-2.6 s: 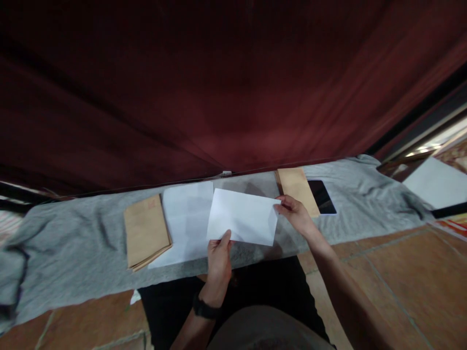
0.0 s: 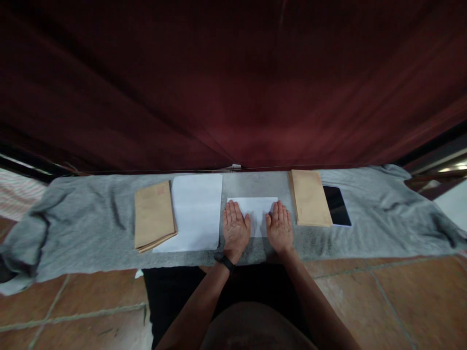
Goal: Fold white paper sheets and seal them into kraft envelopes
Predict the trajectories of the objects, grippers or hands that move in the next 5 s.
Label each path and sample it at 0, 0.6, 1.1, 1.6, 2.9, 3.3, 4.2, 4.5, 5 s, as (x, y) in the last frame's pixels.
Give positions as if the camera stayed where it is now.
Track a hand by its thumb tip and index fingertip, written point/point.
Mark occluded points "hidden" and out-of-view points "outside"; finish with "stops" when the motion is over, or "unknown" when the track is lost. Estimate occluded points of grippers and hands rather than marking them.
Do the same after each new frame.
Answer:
left hand: (246, 217)/(236, 204) (255, 230)/(254, 214) (249, 229)/(241, 211) (250, 230)/(250, 212) (256, 246)/(258, 226) (252, 246)/(250, 227) (254, 249)/(255, 229) (255, 248)/(254, 228) (251, 246)/(241, 227)
right hand: (268, 216)/(276, 203) (257, 227)/(255, 213) (269, 224)/(276, 209) (254, 232)/(255, 217) (258, 241)/(258, 223) (259, 243)/(262, 225) (260, 249)/(260, 230) (261, 249)/(263, 231) (272, 248)/(277, 230)

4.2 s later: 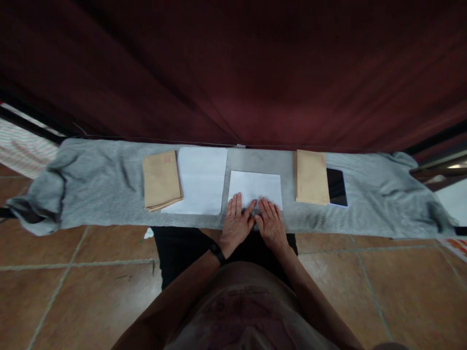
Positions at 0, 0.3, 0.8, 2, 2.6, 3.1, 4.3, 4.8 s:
left hand: (253, 218)/(255, 201) (253, 217)/(254, 200) (250, 215)/(242, 197) (263, 191)/(258, 177) (253, 214)/(251, 197) (247, 215)/(253, 199) (252, 205)/(256, 190) (248, 201)/(244, 186)
right hand: (258, 218)/(260, 202) (259, 218)/(262, 203) (269, 218)/(275, 203) (268, 218)/(275, 202) (268, 217)/(275, 202) (253, 216)/(256, 201) (256, 204)/(257, 192) (264, 203)/(272, 190)

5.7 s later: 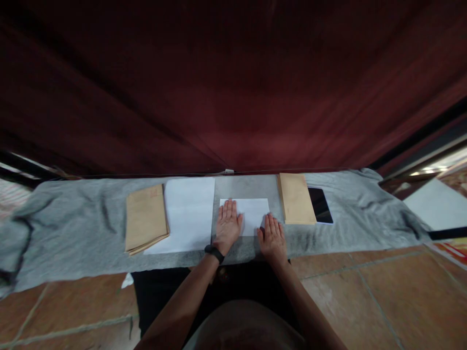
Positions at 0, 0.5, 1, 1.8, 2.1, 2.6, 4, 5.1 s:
folded white paper sheet: (244, 217) (245, 218) (245, 218) (245, 217) (245, 217) (245, 217) (241, 228) (243, 223)
left hand: (240, 216)/(235, 203) (239, 217)/(231, 203) (239, 217)/(233, 204) (242, 230)/(239, 215) (249, 247)/(247, 229) unknown
right hand: (259, 231)/(267, 217) (264, 230)/(271, 216) (250, 234)/(251, 219) (258, 238)/(263, 222) (262, 237)/(265, 222) (267, 223)/(270, 220) (256, 258)/(247, 253) (264, 244)/(260, 244)

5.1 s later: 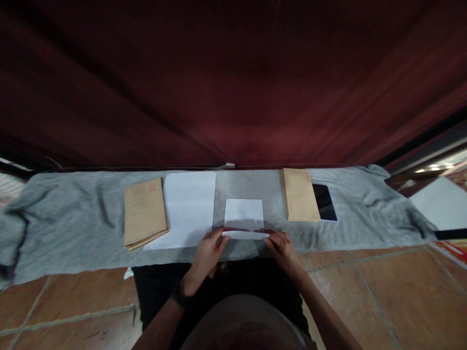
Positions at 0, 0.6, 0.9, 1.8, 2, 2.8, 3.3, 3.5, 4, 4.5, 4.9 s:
left hand: (227, 237)/(229, 234) (228, 219)/(225, 222) (228, 215)/(225, 216) (229, 207)/(225, 208) (229, 207)/(225, 207) (239, 209)/(236, 205) (249, 217)/(242, 202) (246, 217)/(239, 203) (246, 217)/(235, 202) (240, 215)/(232, 201) (261, 225)/(259, 210)
right hand: (266, 241)/(262, 241) (263, 221)/(263, 224) (262, 216)/(264, 221) (262, 208)/(264, 212) (262, 208)/(264, 211) (243, 221)/(243, 206) (250, 219)/(248, 205) (254, 217)/(255, 203) (257, 219)/(258, 205) (257, 228)/(258, 213) (261, 229)/(258, 213)

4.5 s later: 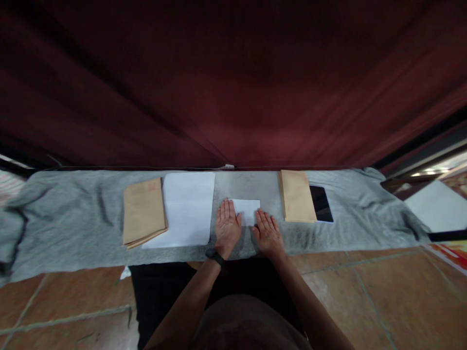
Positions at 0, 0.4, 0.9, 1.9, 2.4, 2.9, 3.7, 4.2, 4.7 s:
left hand: (238, 215)/(230, 201) (259, 225)/(257, 210) (243, 215)/(238, 201) (240, 217)/(233, 203) (245, 219)/(232, 202) (242, 218)/(232, 202) (250, 227)/(242, 210) (245, 228)/(235, 210) (245, 228)/(236, 211)
right hand: (254, 228)/(256, 213) (258, 229)/(256, 213) (255, 228)/(256, 213) (246, 217)/(248, 203) (259, 209)/(261, 197) (248, 234)/(247, 219) (251, 232)/(249, 217) (259, 229)/(261, 214) (258, 215)/(258, 216)

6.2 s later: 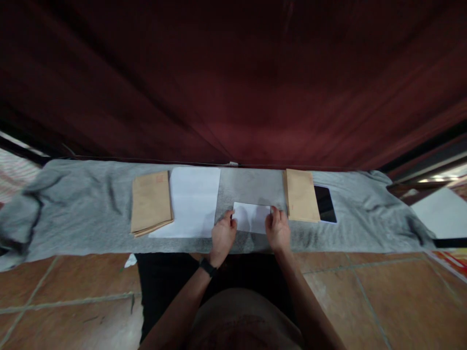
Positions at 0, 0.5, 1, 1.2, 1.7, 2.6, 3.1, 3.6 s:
left hand: (233, 221)/(233, 213) (233, 221)/(234, 215) (255, 223)/(250, 208) (252, 223)/(244, 207) (247, 223)/(239, 207) (250, 241)/(248, 223) (246, 242)/(240, 222) (239, 240)/(240, 222)
right hand: (269, 217)/(269, 208) (247, 226)/(248, 213) (252, 228)/(249, 212) (254, 227)/(254, 212) (267, 226)/(271, 212) (252, 241)/(250, 224) (264, 238)/(267, 222) (244, 224)/(245, 211)

